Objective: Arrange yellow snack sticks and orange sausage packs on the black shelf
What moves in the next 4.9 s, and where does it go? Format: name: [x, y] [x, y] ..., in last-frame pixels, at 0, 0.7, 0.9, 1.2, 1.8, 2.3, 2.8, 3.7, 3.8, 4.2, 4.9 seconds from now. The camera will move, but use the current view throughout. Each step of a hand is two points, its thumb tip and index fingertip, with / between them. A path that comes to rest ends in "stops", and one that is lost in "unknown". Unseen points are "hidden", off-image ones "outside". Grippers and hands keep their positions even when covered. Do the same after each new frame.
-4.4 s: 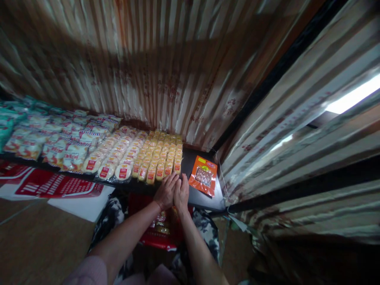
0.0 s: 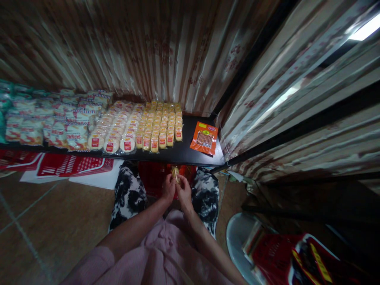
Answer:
yellow wrapped snack stick: [175, 173] [172, 173] [173, 173] [180, 172] [185, 171] [187, 157] [183, 144] [180, 135] [180, 135] [180, 134] [179, 127]
left hand: [174, 179]/[175, 175] [172, 181]/[175, 176] [173, 179]/[176, 177] [177, 177]/[179, 176] [179, 178]/[181, 172] [178, 169]/[182, 160] [176, 154]/[180, 146] [177, 152]/[183, 143] [177, 151]/[183, 142] [175, 149]/[182, 140] [177, 149]/[181, 137]
right hand: [177, 183]/[178, 177] [181, 181]/[179, 176] [181, 180]/[180, 175] [181, 180]/[182, 175] [186, 178]/[187, 173] [187, 164]/[188, 159] [184, 149]/[185, 146] [183, 141]/[182, 138] [183, 141]/[182, 138] [184, 138]/[182, 137] [185, 129]/[186, 125]

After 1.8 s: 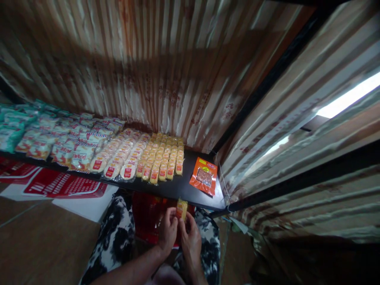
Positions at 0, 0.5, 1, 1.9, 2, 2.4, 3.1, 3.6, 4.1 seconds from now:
yellow wrapped snack stick: [182, 210] [185, 195] [182, 180] [180, 169] [180, 170] [180, 168] [180, 162] [179, 164] [178, 171]
left hand: [174, 218]/[177, 211] [175, 206]/[180, 197] [174, 189]/[179, 180] [176, 187]/[182, 177] [175, 185]/[182, 177] [174, 183]/[181, 174] [176, 183]/[181, 172] [175, 183]/[180, 172] [172, 193]/[178, 188]
right hand: [182, 219]/[184, 213] [185, 202]/[186, 196] [183, 184]/[183, 181] [182, 175]/[182, 172] [182, 175]/[181, 172] [184, 173]/[182, 171] [186, 164]/[186, 160] [185, 163]/[186, 160] [190, 182]/[188, 177]

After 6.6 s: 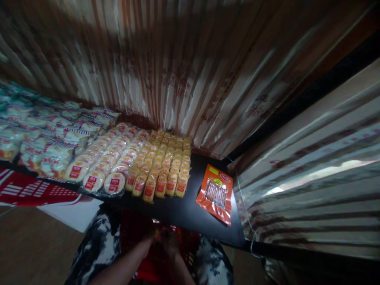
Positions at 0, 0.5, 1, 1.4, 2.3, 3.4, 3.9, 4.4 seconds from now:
yellow wrapped snack stick: hidden hidden [158, 253] [161, 259] [170, 240] [156, 231] [165, 231] [176, 218]

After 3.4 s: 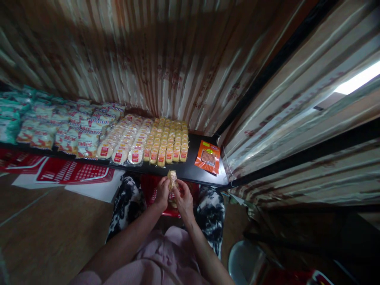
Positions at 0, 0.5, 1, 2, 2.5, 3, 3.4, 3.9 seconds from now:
yellow wrapped snack stick: [172, 179] [178, 179] [185, 170] [184, 161] [185, 159] [185, 159] [185, 153] [184, 151]
left hand: [170, 180]/[173, 178] [176, 179]/[175, 179] [179, 177]/[181, 172] [180, 166]/[184, 159] [182, 168]/[187, 163] [183, 167]/[186, 164] stops
right hand: [176, 187]/[177, 182] [177, 188]/[180, 180] [186, 180]/[187, 174] [187, 164]/[186, 161] [186, 163]/[185, 162] [193, 160]/[191, 158] [193, 148]/[190, 144] [190, 147]/[188, 143]

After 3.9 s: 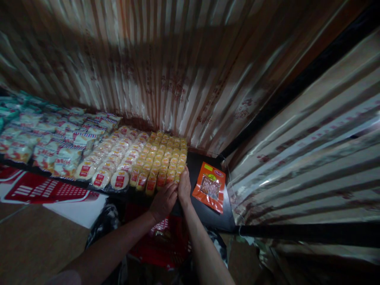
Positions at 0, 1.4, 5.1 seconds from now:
yellow wrapped snack stick: [178, 177] [176, 187] [176, 187]
left hand: [176, 196]/[179, 193] [176, 200]/[180, 196] [158, 237]/[162, 224]
right hand: [186, 173]/[185, 166] [195, 190]/[190, 182] [165, 229]/[161, 234]

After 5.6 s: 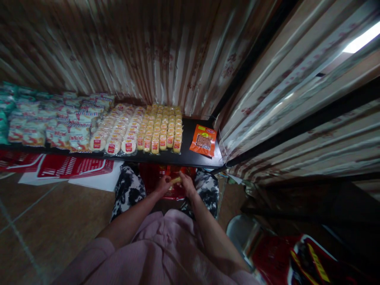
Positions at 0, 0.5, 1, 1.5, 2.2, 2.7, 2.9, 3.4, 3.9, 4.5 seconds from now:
yellow wrapped snack stick: [175, 180] [179, 180] [182, 176] [181, 175] [182, 175] [185, 173] [184, 171] [180, 165] [175, 153] [171, 146]
left hand: [173, 184]/[172, 179] [180, 182]/[177, 180] [181, 183]/[178, 177] [182, 181]/[180, 175] [179, 179]/[180, 179] [186, 178]/[181, 175] [185, 177]/[181, 174] [178, 173]/[177, 167] [171, 162]/[171, 157] [168, 155]/[169, 149]
right hand: [179, 172]/[176, 175] [187, 170]/[179, 176] [184, 180]/[182, 176] [185, 179]/[184, 175] [189, 177]/[186, 174] [187, 176]/[184, 174] [185, 175]/[183, 174] [181, 168]/[182, 165] [176, 160]/[177, 159] [174, 154]/[175, 149]

